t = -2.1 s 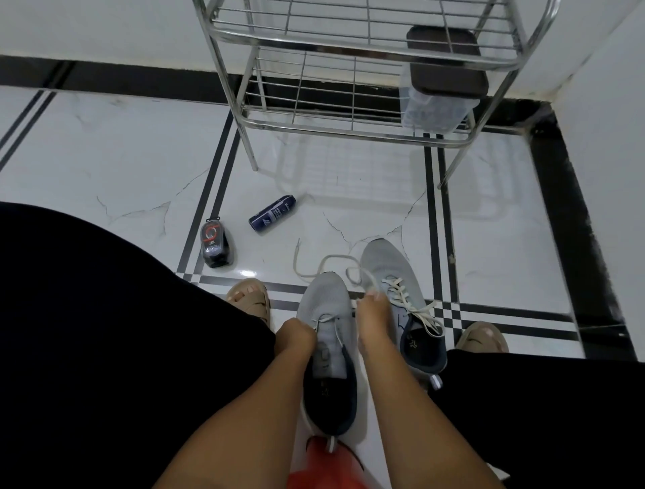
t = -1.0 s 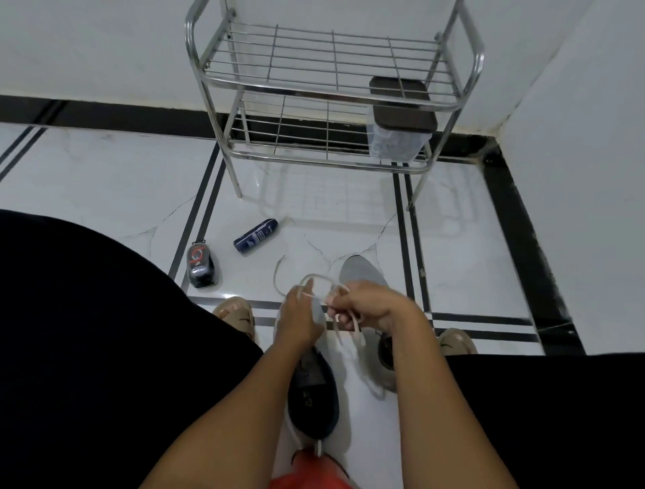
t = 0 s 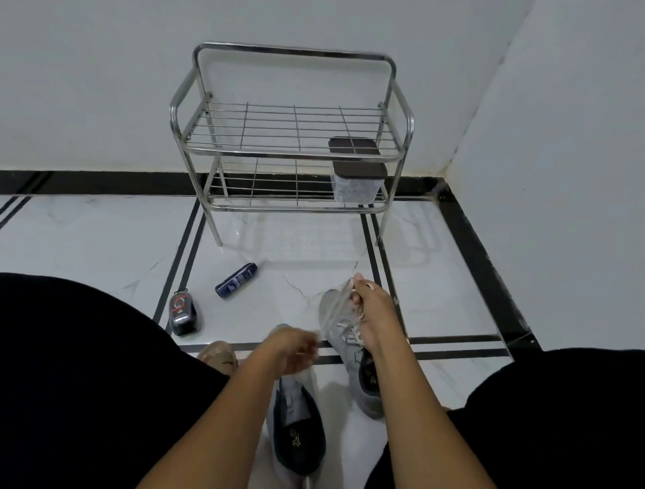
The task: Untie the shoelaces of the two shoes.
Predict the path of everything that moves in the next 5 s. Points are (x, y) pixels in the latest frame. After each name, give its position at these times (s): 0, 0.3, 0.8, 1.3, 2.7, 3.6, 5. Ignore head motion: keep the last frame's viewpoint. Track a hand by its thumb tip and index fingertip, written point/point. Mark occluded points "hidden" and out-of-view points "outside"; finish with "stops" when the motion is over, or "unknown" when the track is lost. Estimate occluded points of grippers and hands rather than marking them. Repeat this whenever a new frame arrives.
grey sneaker: (294, 405) (294, 405) (294, 394) (283, 381) (279, 345) stops
grey sneaker: (353, 351) (353, 351) (353, 351) (335, 360) (332, 374) (332, 381) (333, 367)
white shoelace: (343, 302) (386, 352) (417, 331) (429, 332) stops
white shoelace: (352, 334) (352, 334) (352, 334) (352, 334) (333, 354) (333, 358) (333, 348)
left hand: (318, 337)/(317, 344) (313, 340)/(316, 357) (288, 394)/(267, 390) (264, 382)/(253, 380) (317, 379)/(317, 377) (326, 376)/(324, 377) (315, 345)/(308, 332)
right hand: (355, 276)/(349, 290) (393, 315)/(390, 324) (431, 317)/(428, 309) (357, 380)/(349, 375) (363, 287)/(365, 278) (335, 372)/(336, 376) (367, 359)/(378, 361)

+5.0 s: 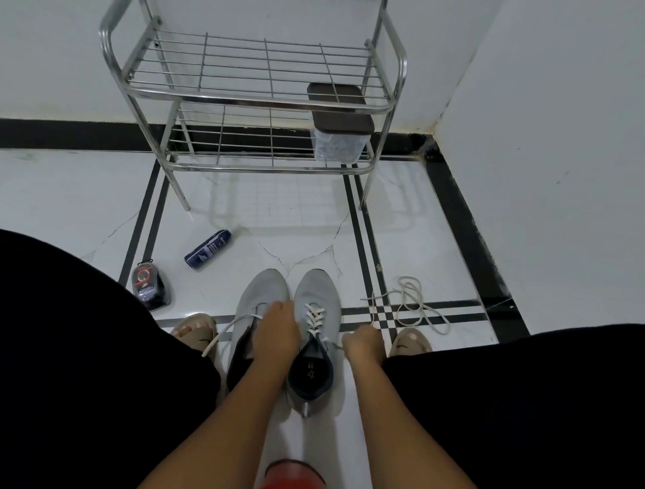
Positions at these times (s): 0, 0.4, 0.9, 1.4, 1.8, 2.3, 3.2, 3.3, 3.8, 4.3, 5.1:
grey sneaker: (314, 341) (313, 341) (310, 336) (311, 337) (312, 337) (307, 344) (308, 345) (311, 345) (314, 349) (313, 351) (308, 360)
white shoelace: (314, 325) (313, 323) (311, 321) (316, 321) (316, 314) (308, 323) (305, 328) (307, 329) (310, 331) (315, 333) (313, 341)
left hand: (295, 319)/(287, 305) (299, 340)/(294, 331) (302, 333)/(293, 334) (313, 348)/(314, 331) (316, 317)/(318, 328) (312, 329)/(308, 341) (296, 349)/(286, 351) (296, 348)/(289, 353) (287, 345)/(282, 352) (289, 347)/(283, 353) (306, 343)/(308, 335)
right hand: (349, 332)/(361, 332) (321, 348)/(322, 351) (329, 345)/(325, 343) (329, 345)/(322, 346) (332, 342)/(327, 349) (331, 344)/(326, 346) (328, 353)/(330, 359) (329, 349)/(330, 346) (336, 317)/(332, 334) (361, 319)/(356, 315) (317, 367)/(315, 364)

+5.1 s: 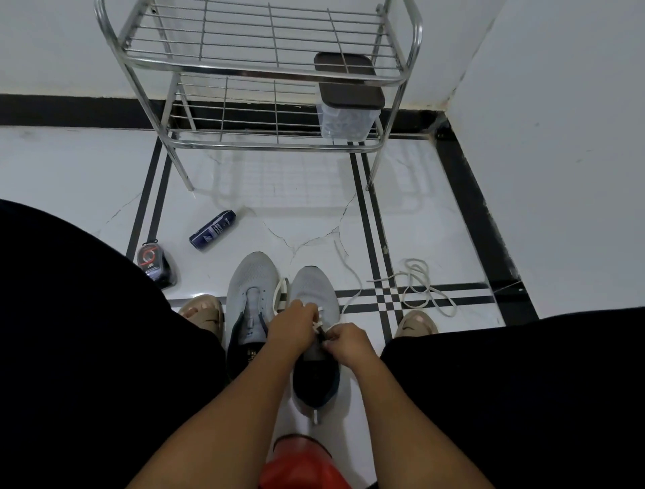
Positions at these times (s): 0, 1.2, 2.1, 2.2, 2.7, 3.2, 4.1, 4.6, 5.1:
white shoelace: (319, 322) (315, 315) (306, 312) (311, 314) (303, 315) (302, 318) (312, 319) (321, 319) (319, 321)
left hand: (312, 323)/(314, 316) (305, 304)/(307, 306) (288, 286)/(250, 272) (301, 305)/(287, 292) (287, 325)/(288, 333) (287, 332)/(287, 337) (295, 330)/(290, 331) (308, 331)/(318, 322) (321, 322)/(310, 341)
right hand: (323, 347)/(322, 344) (335, 335)/(326, 336) (339, 336)/(327, 337) (338, 337)/(328, 336) (311, 328)/(304, 319) (310, 323)/(312, 325) (342, 280)/(355, 284) (339, 339)/(337, 339) (338, 344)/(341, 339)

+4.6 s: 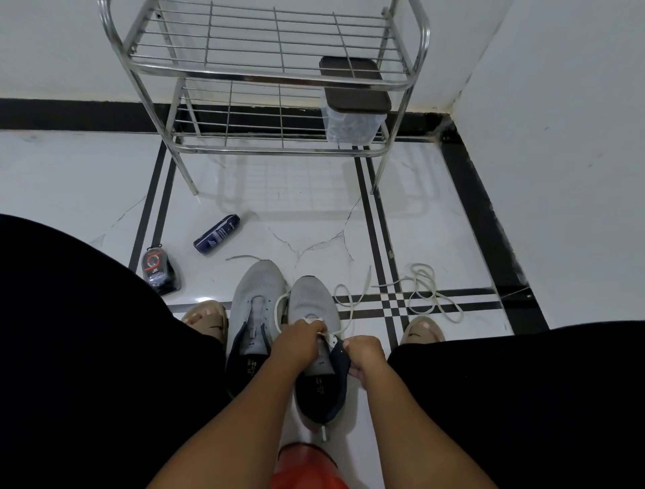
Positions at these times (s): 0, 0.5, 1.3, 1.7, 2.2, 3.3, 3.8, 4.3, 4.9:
white shoelace: (326, 326) (325, 328) (331, 329) (327, 328) (314, 324) (310, 324) (314, 326) (310, 328) (319, 326)
left hand: (313, 338)/(323, 328) (326, 328)/(315, 348) (314, 322)/(317, 330) (314, 328)/(315, 320) (303, 297)/(290, 306) (291, 339)/(287, 341) (299, 340)/(288, 341) (298, 341)/(291, 343) (313, 332)/(298, 320)
right hand: (344, 346)/(343, 346) (343, 351)/(347, 346) (345, 352)/(344, 351) (347, 341)/(340, 342) (345, 341)/(345, 340) (322, 324)/(331, 334) (375, 318)/(367, 308) (330, 326)/(330, 325) (356, 290)/(350, 284)

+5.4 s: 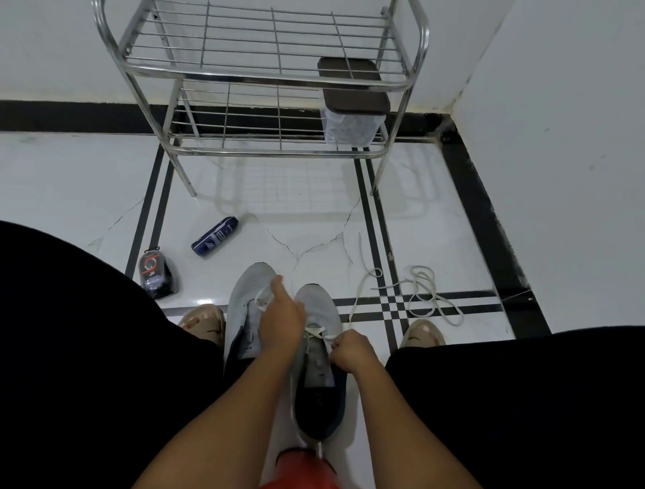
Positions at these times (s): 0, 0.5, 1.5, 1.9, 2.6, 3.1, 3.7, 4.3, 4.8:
white shoelace: (317, 331) (328, 334) (322, 326) (323, 329) (322, 338) (293, 288) (294, 317) (310, 327) (306, 331)
left hand: (295, 300)/(284, 280) (320, 342)/(318, 334) (319, 332)/(317, 331) (315, 334)/(315, 323) (311, 334)/(309, 336) (312, 318)/(291, 307) (288, 343)/(287, 345) (295, 343)/(291, 343) (294, 343)/(293, 343)
right hand: (331, 352)/(334, 358) (337, 351)/(338, 352) (344, 342)/(339, 344) (343, 343)/(340, 346) (345, 348)/(343, 350) (343, 350)/(344, 347) (309, 338)/(308, 338) (362, 312)/(355, 311) (336, 326)/(327, 333)

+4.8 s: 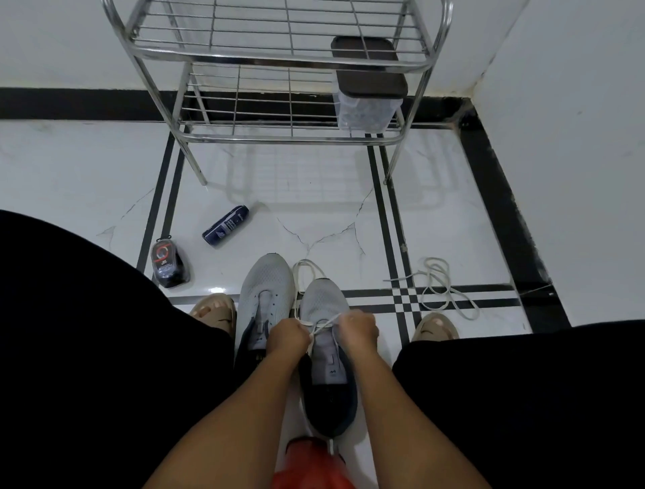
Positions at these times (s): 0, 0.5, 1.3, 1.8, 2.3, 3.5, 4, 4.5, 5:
white shoelace: (316, 323) (315, 324) (335, 319) (323, 312) (313, 302) (330, 317) (328, 319) (301, 313) (316, 316)
left hand: (304, 334)/(303, 333) (306, 335)/(303, 335) (319, 333)/(315, 335) (300, 304)/(308, 308) (290, 287)/(299, 288) (314, 314)/(316, 311) (309, 308)/(303, 307) (292, 276)/(291, 283) (316, 316)/(309, 319)
right hand: (347, 318)/(338, 324) (334, 329)/(331, 333) (357, 352)/(357, 352) (365, 343)/(362, 347) (367, 341)/(363, 344) (360, 341)/(357, 341) (361, 339)/(356, 339) (363, 339)/(358, 339) (362, 343)/(360, 345)

